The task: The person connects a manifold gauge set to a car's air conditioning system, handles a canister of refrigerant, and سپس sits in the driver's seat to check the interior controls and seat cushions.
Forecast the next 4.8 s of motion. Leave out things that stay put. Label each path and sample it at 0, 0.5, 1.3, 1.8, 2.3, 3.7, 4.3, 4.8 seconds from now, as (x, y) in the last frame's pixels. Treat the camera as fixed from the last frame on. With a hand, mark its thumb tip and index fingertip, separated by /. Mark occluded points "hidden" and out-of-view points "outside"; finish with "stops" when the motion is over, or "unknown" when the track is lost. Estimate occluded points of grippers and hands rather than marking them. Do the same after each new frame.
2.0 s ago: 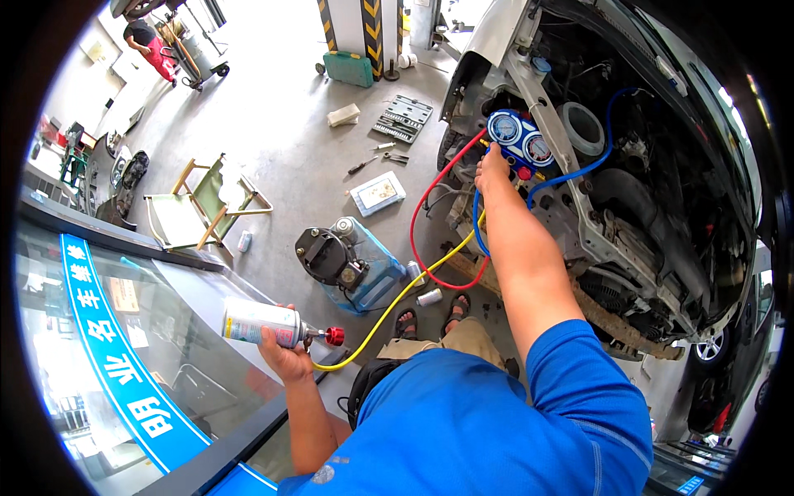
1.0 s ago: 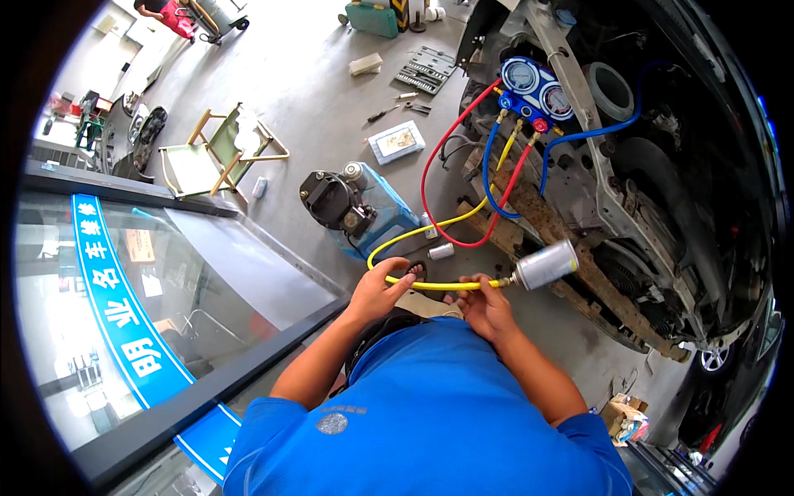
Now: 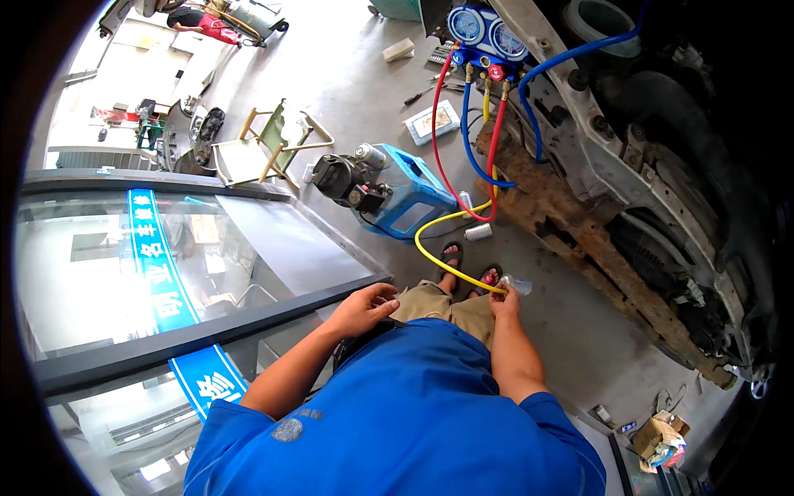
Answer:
refrigerant canister with red tap valve: (517, 286) (516, 265) (520, 264) (497, 278) stops
yellow charging hose: (421, 229) (429, 228) (450, 230) (446, 219) (448, 168) stops
left hand: (397, 303)/(395, 293) (385, 300)/(383, 288) (321, 254)/(321, 254) (307, 264)/(306, 264) (327, 234)/(329, 234) (319, 232)/(322, 235) (319, 227)/(321, 231) (302, 212)/(304, 216)
right hand: (508, 284)/(505, 281) (501, 266)/(498, 266) (494, 282)/(495, 281) (466, 286)/(463, 290) (461, 162)/(463, 176) (520, 72)/(500, 84) (426, 220)/(446, 218) (402, 274)/(404, 294)

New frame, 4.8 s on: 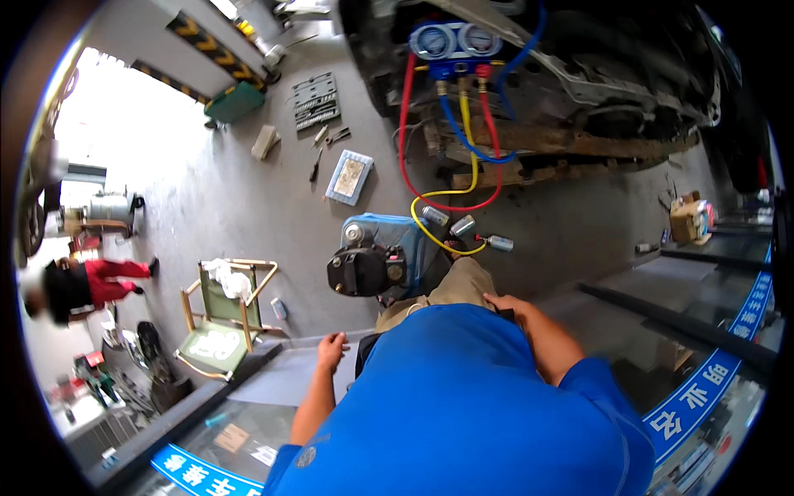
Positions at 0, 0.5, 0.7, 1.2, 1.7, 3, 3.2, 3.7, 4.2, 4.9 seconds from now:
left hand: (343, 333)/(344, 335) (330, 346)/(332, 347) (337, 355)/(338, 356) (271, 317)/(274, 320) (238, 287)/(241, 290) (185, 206)/(190, 210) (186, 188)/(190, 192) (181, 140)/(184, 145) (203, 41)/(204, 41) outside
right hand: (485, 293)/(491, 308) (484, 280)/(489, 284) (477, 269)/(480, 273) (448, 291)/(455, 292) (361, 275)/(376, 281) (329, 201)/(335, 210) (295, 144)/(302, 156) (282, 52)/(287, 59) (315, 37)/(317, 41) outside

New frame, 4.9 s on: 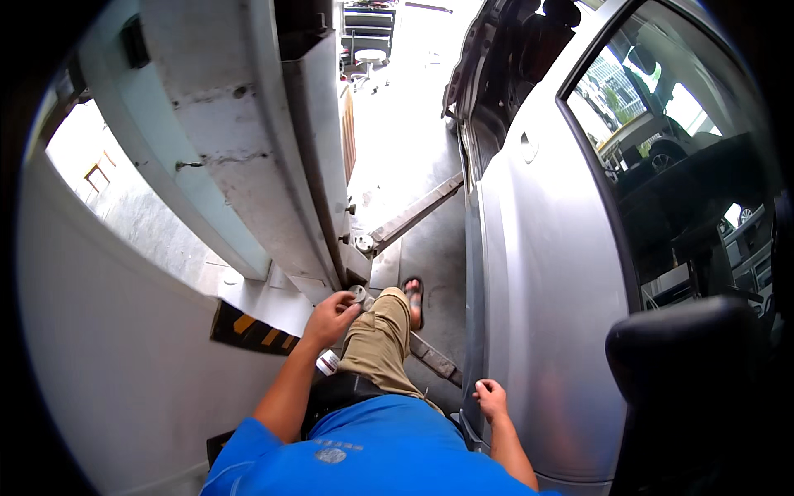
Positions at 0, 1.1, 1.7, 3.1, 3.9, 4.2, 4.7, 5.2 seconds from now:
left hand: (357, 308)/(353, 299) (401, 170)/(399, 175) (486, 110)/(486, 111) (539, 116)/(549, 120) (599, 169)/(603, 174) (597, 182)/(599, 187) (586, 177)/(583, 177) (583, 155)/(584, 158)
right hand: (477, 382)/(476, 383) (496, 231)/(496, 238) (490, 210)/(490, 218) (596, 28)/(590, 33) (508, 41)/(508, 28) (573, 59)/(564, 57) (593, 48)/(587, 56) (585, 52)/(578, 53)

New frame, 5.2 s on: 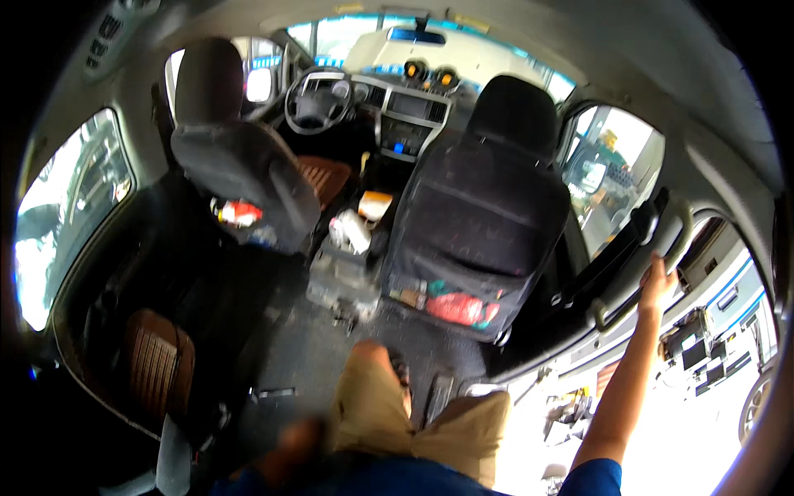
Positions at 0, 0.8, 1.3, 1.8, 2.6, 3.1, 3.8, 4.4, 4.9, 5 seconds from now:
left hand: (319, 436)/(316, 431) (316, 448)/(315, 445) (272, 381)/(273, 381) (358, 218)/(359, 214) (332, 184)/(317, 183) (329, 184)/(313, 183) (332, 184)/(316, 182) (331, 189)/(317, 188) stops
right hand: (657, 256)/(656, 261) (679, 251)/(672, 252) (542, 317)/(548, 319) (456, 139)/(459, 135) (490, 175)/(491, 179) (498, 192)/(495, 196) (456, 152)/(464, 158) (462, 161)/(466, 166) (454, 152)/(462, 160) (454, 153)/(462, 161)

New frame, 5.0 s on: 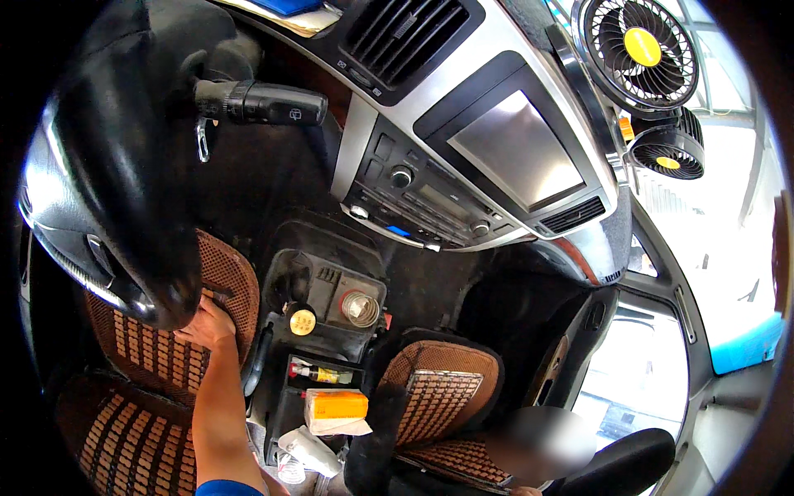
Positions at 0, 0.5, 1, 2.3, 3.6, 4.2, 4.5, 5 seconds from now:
left hand: (199, 293)/(170, 296) (200, 294)/(172, 300) (197, 295)/(171, 298) (195, 294)/(164, 298) (199, 292)/(168, 296) (201, 289)/(169, 290) (335, 435)/(317, 419) outside

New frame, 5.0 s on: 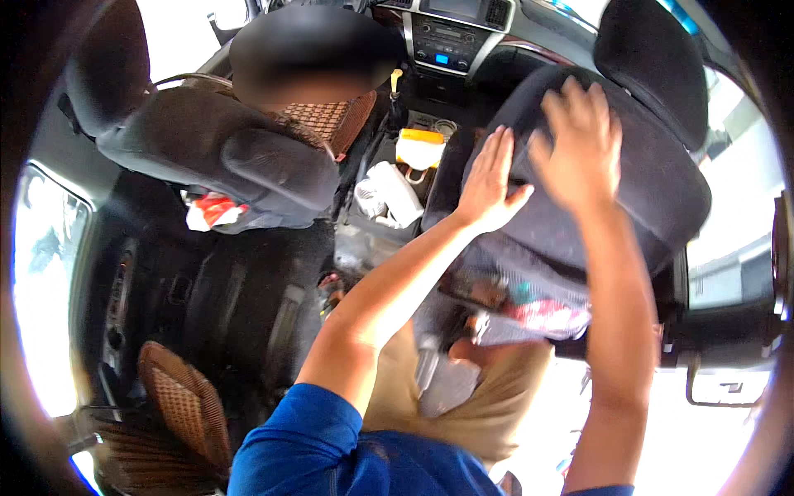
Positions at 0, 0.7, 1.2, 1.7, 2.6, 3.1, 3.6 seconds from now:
left hand: (525, 190)/(505, 134) (483, 301)/(489, 276) (511, 375)/(515, 353) (555, 361)/(561, 338) (612, 394)/(620, 383) (627, 358)/(638, 345) (619, 382)/(628, 374)
right hand: (544, 143)/(555, 114) (498, 494)/(523, 494) (498, 490)/(522, 491) (497, 490)/(521, 493) outside (496, 494)/outside (484, 491)/(483, 492)

